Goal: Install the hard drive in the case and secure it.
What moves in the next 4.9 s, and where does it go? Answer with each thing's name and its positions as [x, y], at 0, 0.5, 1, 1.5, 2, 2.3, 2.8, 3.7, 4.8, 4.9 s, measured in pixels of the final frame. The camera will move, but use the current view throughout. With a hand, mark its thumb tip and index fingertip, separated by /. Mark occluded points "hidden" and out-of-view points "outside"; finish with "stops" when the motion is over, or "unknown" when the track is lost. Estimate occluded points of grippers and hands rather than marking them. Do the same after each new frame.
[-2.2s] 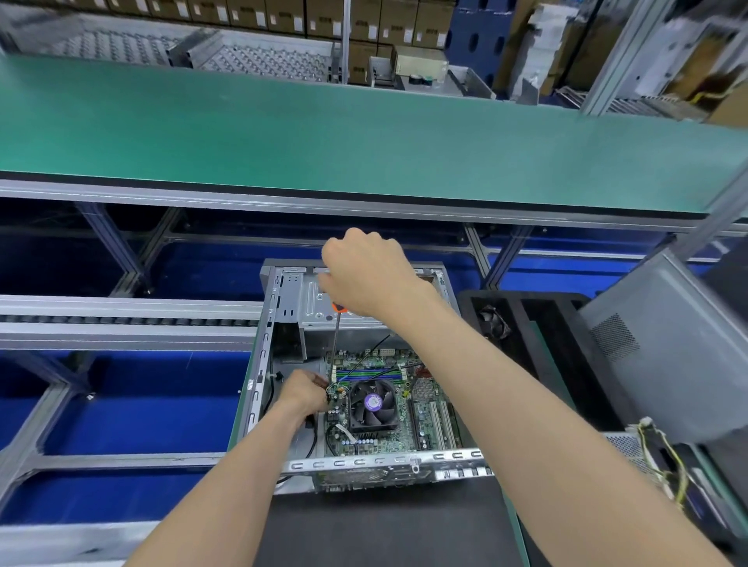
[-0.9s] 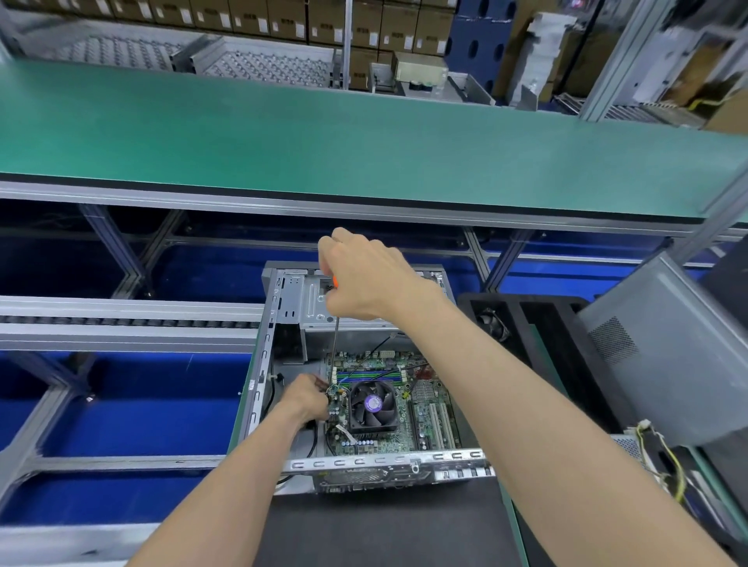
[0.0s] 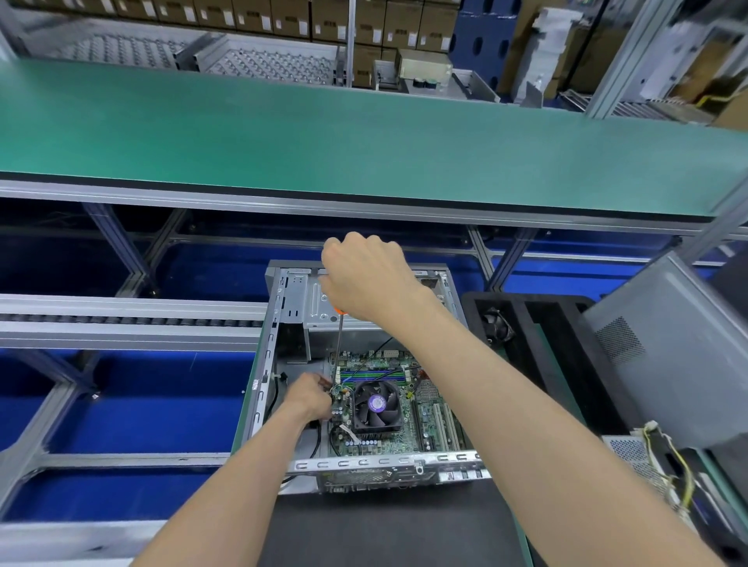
right hand: [336, 266]/[343, 265] [331, 274]/[348, 269] [334, 286]/[327, 268] [339, 269]/[343, 262] [326, 263]/[344, 258] [336, 267]/[345, 262] [329, 261]/[344, 268] [334, 284]/[336, 268] [333, 263]/[350, 260] [331, 280]/[341, 264]

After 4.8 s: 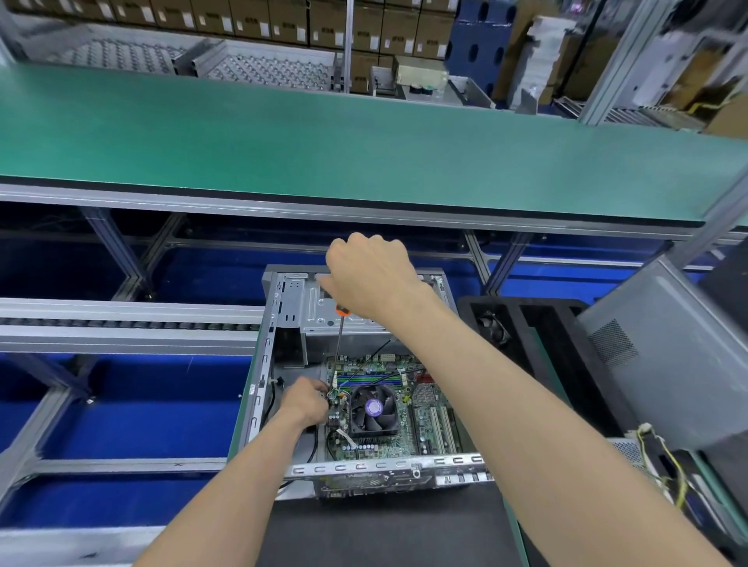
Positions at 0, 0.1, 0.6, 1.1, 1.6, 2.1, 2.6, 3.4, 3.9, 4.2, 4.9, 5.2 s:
orange and black long screwdriver: [342, 318] [340, 323] [336, 325] [335, 314] [339, 318] [331, 322] [339, 316] [351, 301] [390, 241] [398, 248] [415, 243] [419, 241]
left hand: [315, 411]/[325, 387] [315, 411]/[325, 387] [318, 394]/[319, 394] [337, 399]/[322, 403] [339, 399]/[327, 391] [341, 400]/[327, 394] [333, 387]/[327, 385] [332, 386]/[336, 381] [320, 356]/[340, 348] [327, 381]/[354, 343] [337, 358]/[347, 357] [340, 357]/[345, 349]
right hand: [330, 267]/[346, 264] [328, 283]/[338, 267] [333, 289]/[325, 268] [326, 268]/[335, 259] [333, 279]/[339, 263] [333, 290]/[321, 273] [331, 293]/[335, 273] [343, 344]/[342, 360] [352, 301]/[345, 328] [357, 305]/[348, 327] [374, 294]/[362, 317] [377, 291]/[364, 316]

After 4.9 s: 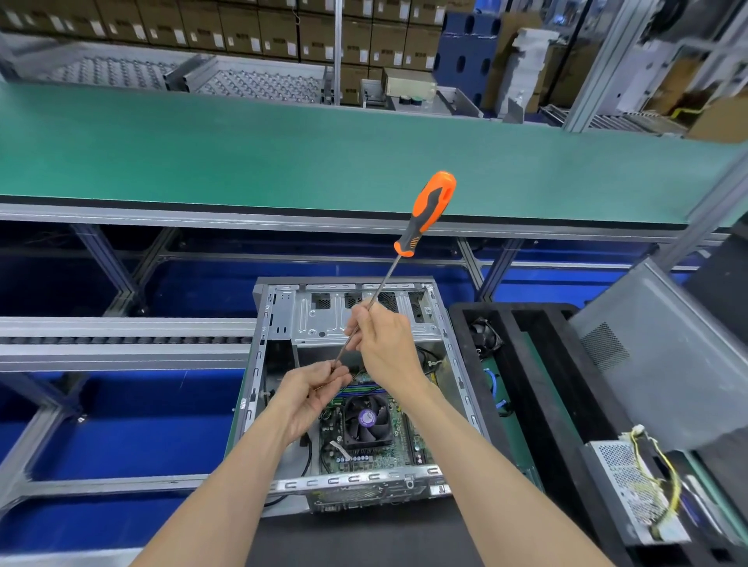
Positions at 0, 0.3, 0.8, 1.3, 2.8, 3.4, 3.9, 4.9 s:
orange and black long screwdriver: [402, 253] [406, 251] [409, 242] [408, 241] [400, 234] [388, 210] [355, 222] [326, 275]
left hand: [329, 369]/[339, 367] [332, 368]/[337, 360] [319, 348]/[329, 355] [319, 349]/[331, 353] [320, 352]/[328, 351] [299, 361]/[314, 366] [312, 361]/[318, 359] [336, 281]/[337, 274]
right hand: [363, 305]/[352, 328] [366, 301]/[354, 326] [365, 294]/[353, 318] [361, 290]/[350, 315] [355, 289]/[345, 312] [354, 267]/[347, 293] [333, 273]/[332, 297] [337, 286]/[331, 259]

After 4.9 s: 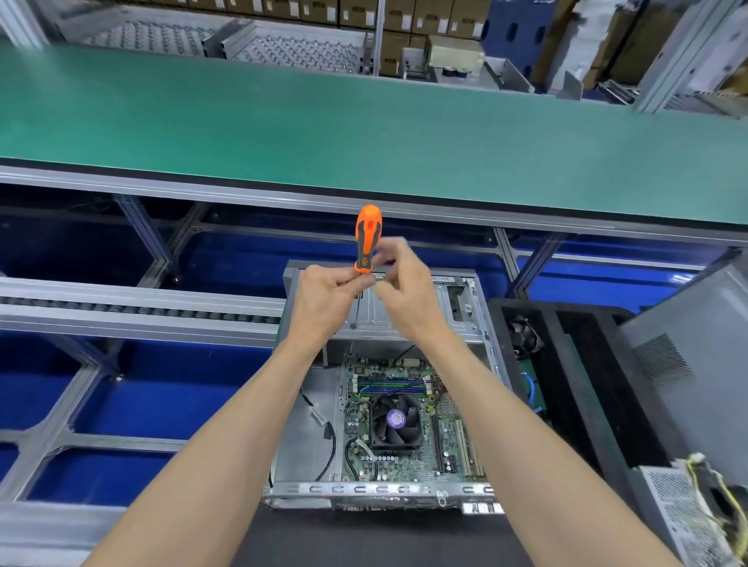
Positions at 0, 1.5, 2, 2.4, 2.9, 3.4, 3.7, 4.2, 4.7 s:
orange and black long screwdriver: [365, 267] [355, 254] [356, 298] [356, 301] [358, 298] [357, 297] [357, 298] [362, 289] [361, 299]
left hand: [374, 273]/[377, 266] [365, 292]/[371, 300] [360, 311]/[361, 312] [359, 313]/[360, 318] [358, 316]/[355, 322] [357, 317]/[354, 325] [356, 317]/[355, 325] [350, 326]/[346, 333] [346, 362]/[334, 349]
right hand: [376, 279]/[371, 249] [351, 254]/[354, 243] [346, 251]/[357, 247] [354, 262]/[360, 252] [349, 244]/[359, 241] [353, 260]/[357, 250] [355, 258]/[355, 245] [353, 244]/[367, 241] [362, 261]/[364, 249]

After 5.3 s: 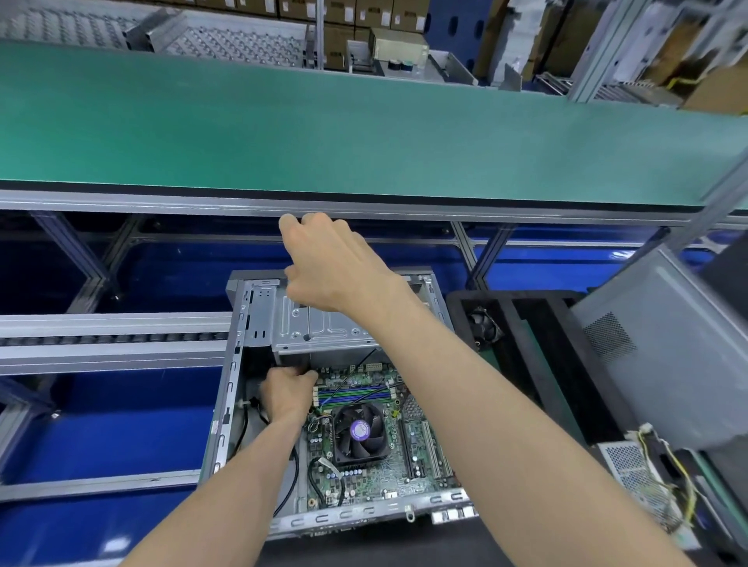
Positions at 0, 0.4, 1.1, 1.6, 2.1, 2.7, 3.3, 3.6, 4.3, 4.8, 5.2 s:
left hand: [313, 374]/[311, 375] [308, 380]/[303, 392] [309, 377]/[313, 385] [308, 379]/[311, 388] [310, 375]/[313, 384] [308, 377]/[314, 385] [309, 376]/[315, 385] [310, 378]/[315, 386] [296, 389]/[311, 383] [298, 379]/[303, 368] [301, 380]/[304, 384]

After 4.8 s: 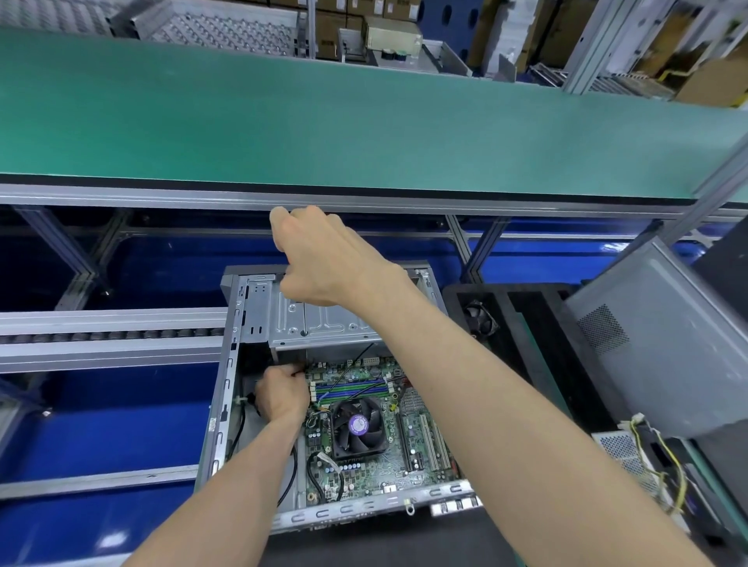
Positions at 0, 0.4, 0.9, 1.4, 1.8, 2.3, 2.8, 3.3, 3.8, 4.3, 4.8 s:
orange and black long screwdriver: [305, 309] [307, 312] [306, 310] [306, 308] [307, 305] [307, 305] [304, 306] [305, 304] [307, 292] [311, 291] [317, 294]
left hand: [296, 375]/[300, 363] [298, 375]/[301, 379] [298, 373]/[301, 378] [298, 374]/[302, 366] [299, 374]/[305, 366] [297, 375]/[306, 371] [297, 376]/[304, 371] [299, 372]/[300, 366] [298, 375]/[303, 370] [307, 373]/[307, 383] [295, 376]/[303, 383]
right hand: [298, 265]/[291, 242] [297, 270]/[292, 251] [299, 267]/[299, 254] [294, 268]/[299, 253] [296, 267]/[301, 252] [301, 265]/[302, 250] [292, 256]/[299, 248] [283, 252]/[294, 234] [315, 252]/[306, 232] [315, 249]/[304, 226] [323, 251]/[318, 226]

